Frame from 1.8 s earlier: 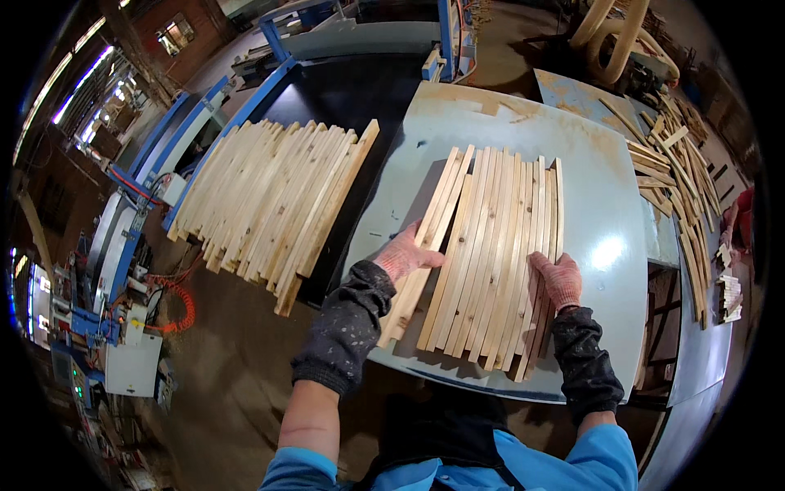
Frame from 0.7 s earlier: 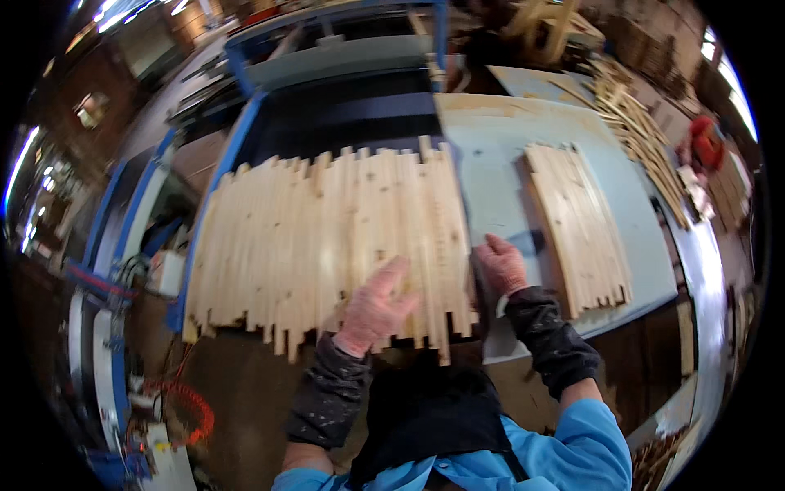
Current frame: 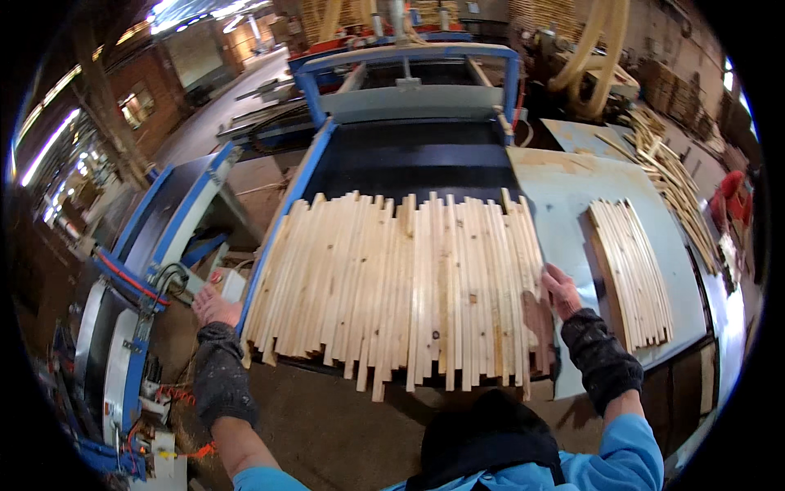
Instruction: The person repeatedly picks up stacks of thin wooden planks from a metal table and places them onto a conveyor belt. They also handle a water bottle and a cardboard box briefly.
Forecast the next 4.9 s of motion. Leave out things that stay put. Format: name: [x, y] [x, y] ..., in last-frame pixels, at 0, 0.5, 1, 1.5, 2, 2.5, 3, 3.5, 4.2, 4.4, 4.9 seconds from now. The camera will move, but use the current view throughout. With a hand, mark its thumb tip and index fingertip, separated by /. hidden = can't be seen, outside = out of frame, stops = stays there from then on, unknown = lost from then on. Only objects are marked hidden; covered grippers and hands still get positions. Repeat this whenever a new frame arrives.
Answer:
wide bunch of thin wooden planks: [478, 288] [488, 160] [488, 160] [488, 160] [488, 160] hidden hidden hidden hidden hidden hidden
pink work glove: hidden hidden hidden hidden hidden hidden hidden outside [634, 442] [687, 379] [697, 294]
left hand: [236, 303]/[204, 282] [391, 361]/[404, 350] [501, 385]/[528, 383] [524, 430]/[550, 399] [544, 466]/[548, 425] outside outside outside unknown
right hand: [544, 276]/[545, 266] [545, 278]/[541, 272] [517, 382]/[510, 382] [536, 404]/[526, 403] [537, 419]/[525, 410] outside/[452, 487] outside outside [628, 395]/[619, 408] [677, 336]/[672, 350] [666, 284]/[671, 273]

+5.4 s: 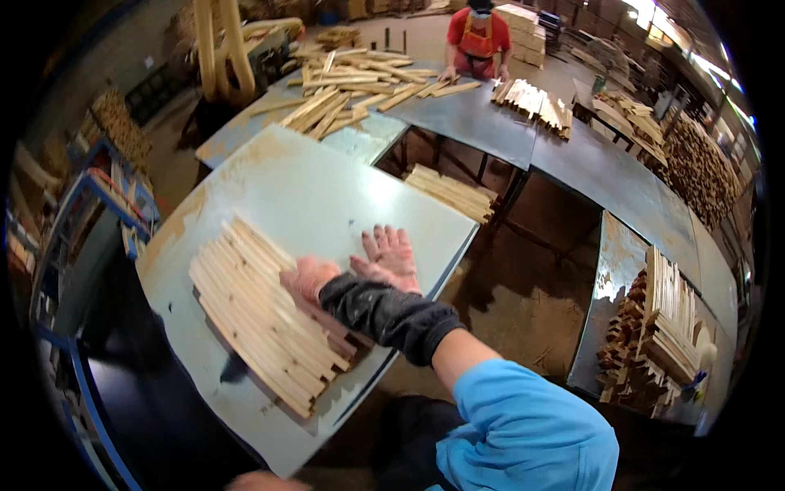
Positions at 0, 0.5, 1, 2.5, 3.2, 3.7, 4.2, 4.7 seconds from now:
stack of thin wooden planks: [270, 313] [261, 329] [263, 343] [259, 353] [322, 360] [322, 360] hidden hidden
right hand: [285, 275]/[302, 275] [284, 292]/[298, 280] [270, 300]/[295, 282] [281, 314]/[280, 304] [508, 332]/[499, 326] [562, 358]/[554, 356] [579, 374]/[572, 375] [576, 421]/[572, 424]

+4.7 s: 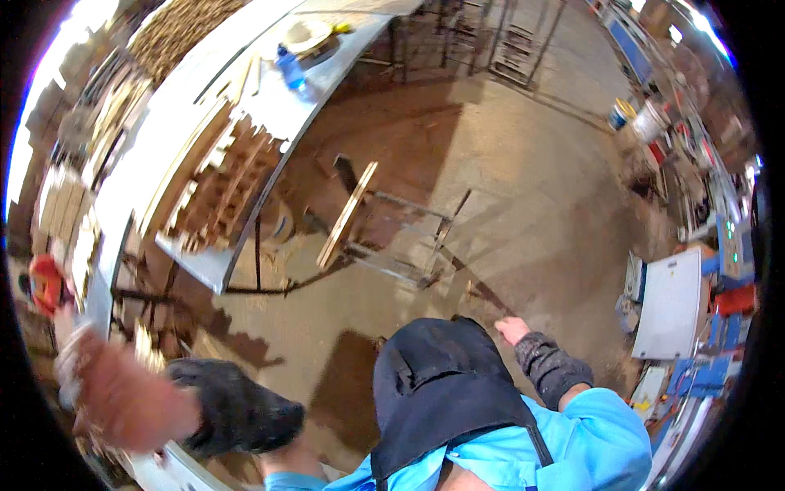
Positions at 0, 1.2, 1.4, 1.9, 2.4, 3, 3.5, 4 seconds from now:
straw hat: [307, 37] [307, 37] [307, 37] [307, 37] [307, 37] [296, 49] [306, 24] [384, 2]
left hand: [126, 332]/[128, 317] [513, 123]/[507, 127] [491, 95]/[484, 99] [444, 56]/[440, 61] [334, 42]/[313, 47] [298, 46]/[272, 46] [306, 20]/[287, 17] outside
right hand: [495, 329]/[497, 328] [554, 199]/[555, 200] [552, 185]/[551, 185] [499, 120]/[500, 121] [441, 67]/[444, 71] [435, 72]/[437, 76] [432, 66]/[435, 70] [441, 57]/[441, 56]

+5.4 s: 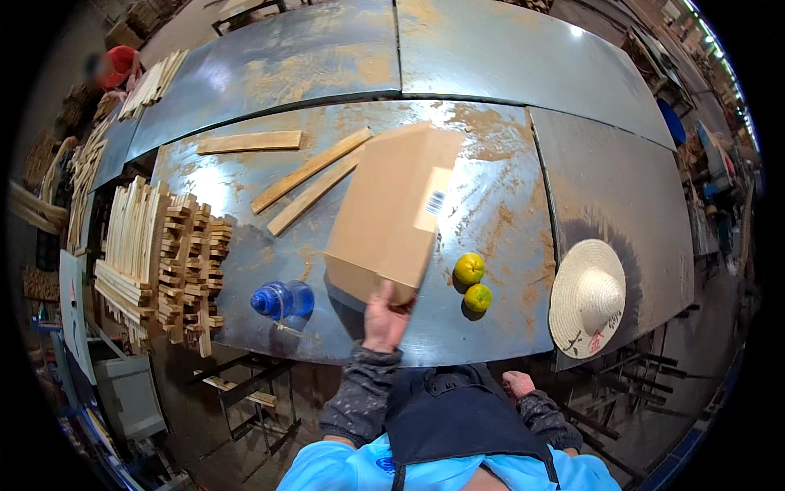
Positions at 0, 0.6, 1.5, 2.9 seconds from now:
cardboard box: [392, 215] [365, 211] [346, 211] [346, 211]
small black device: hidden [381, 176] [398, 205] hidden
left hand: [384, 283]/[390, 274] [314, 230]/[318, 220] [394, 222]/[383, 213] unknown
right hand: [504, 375]/[501, 377] [500, 372]/[500, 378] [509, 380]/[509, 386] [405, 393]/[399, 388]

